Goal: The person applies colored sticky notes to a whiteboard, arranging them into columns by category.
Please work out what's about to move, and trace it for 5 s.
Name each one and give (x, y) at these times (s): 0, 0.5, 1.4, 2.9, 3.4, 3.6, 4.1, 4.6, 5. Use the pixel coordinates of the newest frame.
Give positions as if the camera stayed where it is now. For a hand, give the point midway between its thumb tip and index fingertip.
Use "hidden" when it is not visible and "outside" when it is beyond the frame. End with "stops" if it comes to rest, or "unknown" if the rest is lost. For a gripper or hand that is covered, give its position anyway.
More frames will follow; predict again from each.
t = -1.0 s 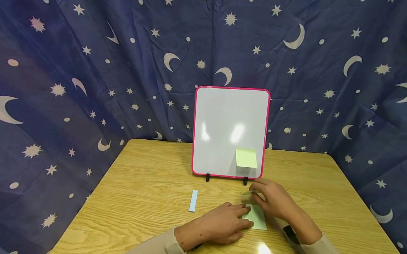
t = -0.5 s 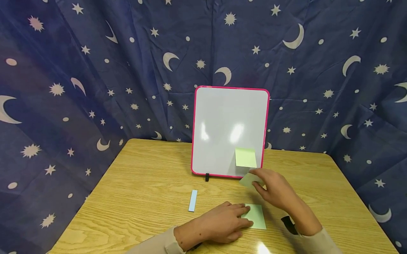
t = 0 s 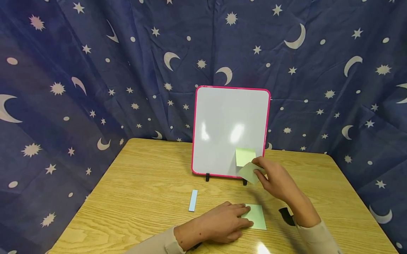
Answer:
light green square sticky note: (249, 172) (247, 164) (249, 141) (252, 130) (251, 129) (250, 130) stops
right hand: (252, 169) (253, 164) (254, 147) (251, 137) (250, 135) (249, 135) (248, 137) stops

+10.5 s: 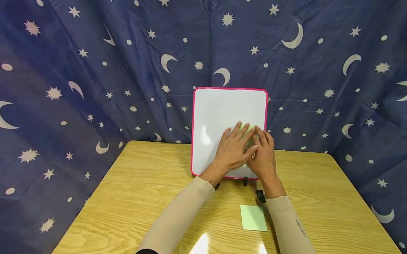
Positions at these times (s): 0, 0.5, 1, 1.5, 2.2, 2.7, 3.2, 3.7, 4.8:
left hand: (254, 138) (249, 138) (244, 138) (244, 141) (249, 142) unknown
right hand: (248, 138) (249, 139) (248, 139) (249, 140) (248, 140) (248, 141) (248, 141) (248, 142) (248, 156)

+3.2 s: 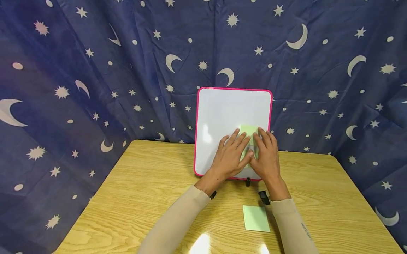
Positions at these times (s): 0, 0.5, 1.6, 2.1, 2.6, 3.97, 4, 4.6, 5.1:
left hand: (249, 145) (245, 150) (241, 165) (234, 171) (224, 175) (206, 186) (206, 186) (198, 193) (194, 199)
right hand: (252, 142) (252, 143) (251, 156) (245, 164) (235, 171) (216, 183) (216, 184) (209, 189) (206, 192)

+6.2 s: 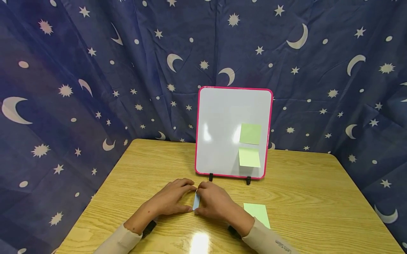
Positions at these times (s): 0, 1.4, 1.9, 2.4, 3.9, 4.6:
left hand: (194, 198) (194, 198) (194, 198) (194, 198) (193, 199) (194, 210)
right hand: (196, 203) (196, 206) (194, 205) (194, 203) (194, 195) (195, 195)

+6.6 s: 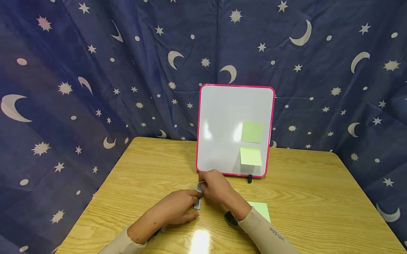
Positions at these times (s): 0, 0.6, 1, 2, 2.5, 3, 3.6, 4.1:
narrow light blue sticky note: (200, 188) (200, 186) (202, 174) (207, 160) (208, 155) (208, 152) stops
right hand: (201, 185) (201, 182) (203, 176) (208, 162) (210, 158) (210, 155) stops

